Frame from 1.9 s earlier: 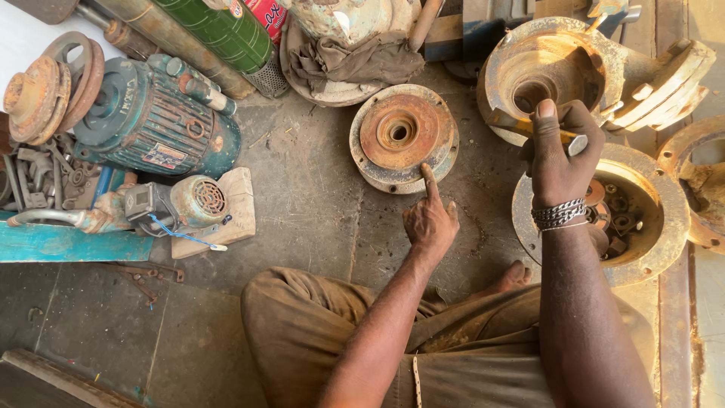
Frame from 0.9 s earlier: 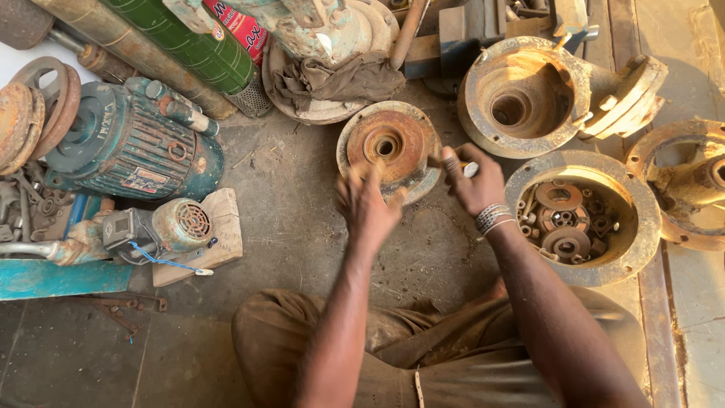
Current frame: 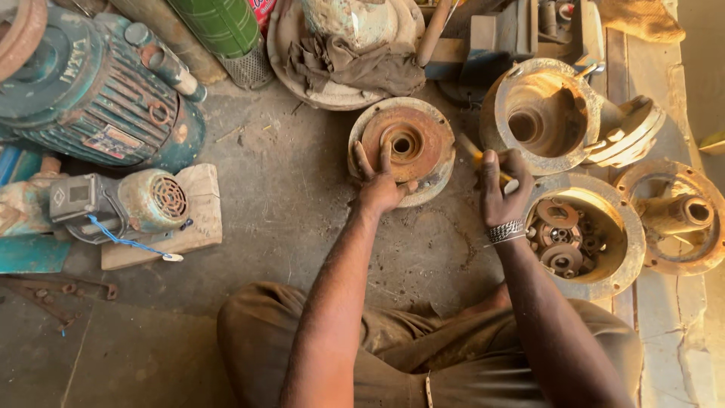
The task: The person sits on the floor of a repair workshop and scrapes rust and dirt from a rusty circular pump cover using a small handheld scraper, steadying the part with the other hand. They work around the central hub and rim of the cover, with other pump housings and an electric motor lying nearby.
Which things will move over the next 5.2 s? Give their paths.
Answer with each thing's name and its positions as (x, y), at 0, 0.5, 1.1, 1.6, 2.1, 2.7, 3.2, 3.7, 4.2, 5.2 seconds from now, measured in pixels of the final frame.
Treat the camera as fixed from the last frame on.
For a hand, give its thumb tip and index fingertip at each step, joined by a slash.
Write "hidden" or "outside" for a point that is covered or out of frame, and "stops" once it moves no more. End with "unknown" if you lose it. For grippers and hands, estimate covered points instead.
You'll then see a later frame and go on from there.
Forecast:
yellow-handled scraper: (480, 156) (461, 174) (459, 174) (487, 149) (471, 158) (475, 163) (464, 172) (486, 146) (466, 170) (479, 152)
right hand: (487, 157)/(483, 172) (461, 163)/(473, 166) (467, 160)/(471, 177) (496, 148)/(497, 169) (473, 155)/(476, 168) (474, 156)/(485, 159) (464, 163)/(475, 175) (491, 149)/(493, 162) (470, 157)/(476, 168) (479, 152)/(476, 164)

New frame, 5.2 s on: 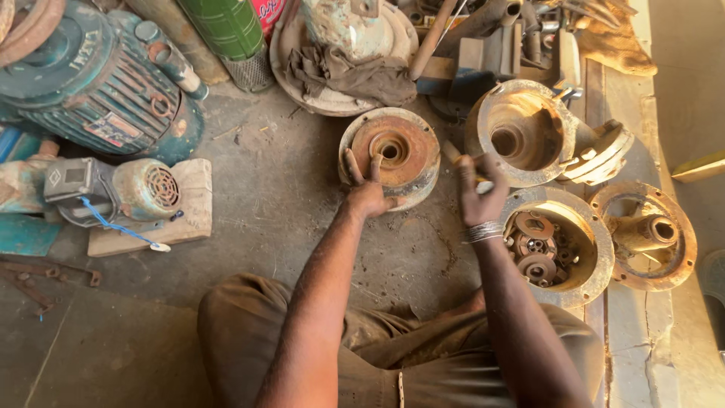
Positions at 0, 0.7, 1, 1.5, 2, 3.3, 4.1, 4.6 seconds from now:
yellow-handled scraper: (462, 162) (466, 160) (468, 161) (457, 168) (464, 167) (452, 176) (472, 159) (461, 169)
right hand: (462, 162)/(459, 173) (468, 163)/(468, 173) (470, 162)/(472, 173) (458, 166)/(462, 168) (469, 164)/(472, 159) (453, 172)/(459, 176) (479, 161)/(479, 172) (462, 166)/(465, 177)

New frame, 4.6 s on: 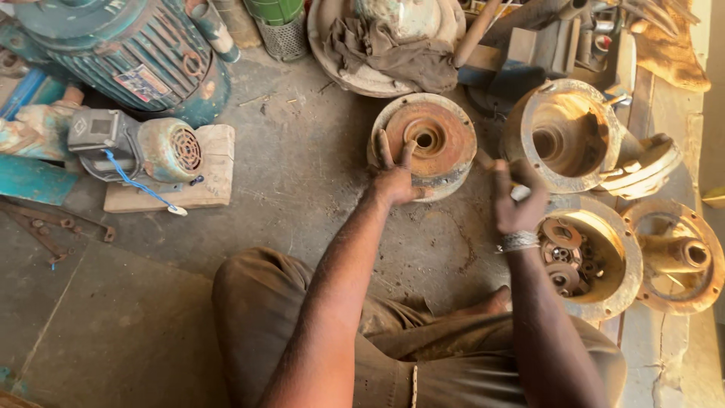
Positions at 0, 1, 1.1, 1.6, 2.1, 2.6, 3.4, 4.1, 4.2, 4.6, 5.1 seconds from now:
yellow-handled scraper: (496, 168) (511, 154) (490, 169) (505, 157) (482, 174) (510, 157) (497, 162) (521, 154) (484, 175) (490, 173) (498, 167)
right hand: (498, 164)/(498, 177) (514, 162)/(516, 172) (494, 170)/(502, 154) (507, 164)/(509, 172) (487, 165)/(491, 181) (518, 159)/(514, 173) (499, 162)/(500, 170) (528, 161)/(525, 173) (490, 164)/(492, 176) (495, 159)/(507, 157) (501, 166)/(503, 163)

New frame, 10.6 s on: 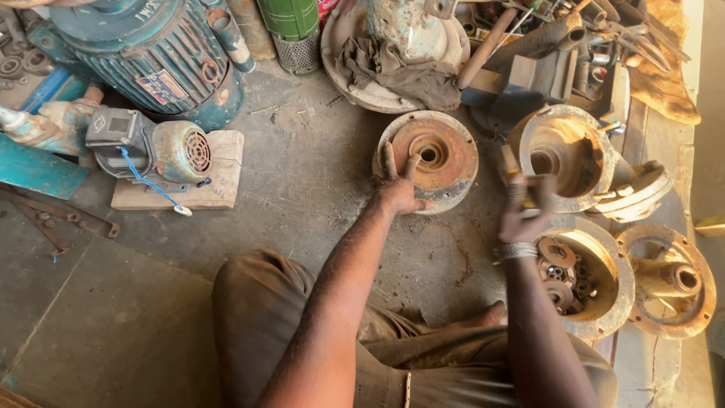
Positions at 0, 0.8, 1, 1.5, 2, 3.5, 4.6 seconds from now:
yellow-handled scraper: (513, 172) (494, 184) (496, 175) (499, 175) (478, 189) (507, 175) (494, 184)
right hand: (520, 172)/(521, 186) (493, 176)/(501, 181) (497, 178)/(502, 183) (504, 173)/(503, 190) (484, 177)/(491, 193) (508, 177)/(511, 184) (495, 182)/(495, 184)

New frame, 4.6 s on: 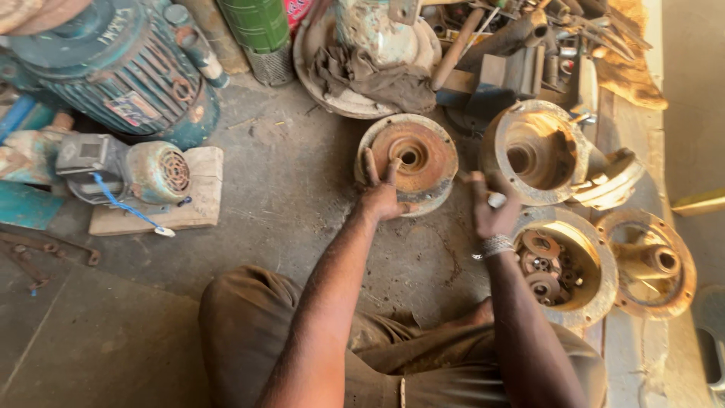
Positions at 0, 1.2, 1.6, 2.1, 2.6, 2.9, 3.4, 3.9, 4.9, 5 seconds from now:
rusty circular pump cover: (408, 164) (409, 167) (417, 171) (417, 169) (417, 164) (416, 169) (411, 169) (414, 168) (404, 183) (403, 183)
yellow-handled scraper: (475, 181) (510, 182) (496, 181) (480, 200) (491, 194) (479, 193) (467, 190) (397, 209) (349, 189) (349, 182)
left hand: (415, 209)/(392, 152) (409, 215)/(391, 153) (385, 213)/(379, 157) (398, 168)/(339, 186) (391, 165)/(338, 148) (364, 139)/(324, 113) (391, 168)/(352, 150) (400, 223)/(397, 203) (371, 191)/(350, 171) (368, 185)/(350, 163)
right hand: (476, 179)/(476, 181) (542, 170)/(520, 177) (503, 174)/(491, 186) (474, 192)/(480, 197) (508, 184)/(494, 198) (491, 182)/(485, 199) (476, 186)/(472, 202) (396, 215)/(405, 199) (387, 216)/(395, 194) (386, 221)/(392, 199)

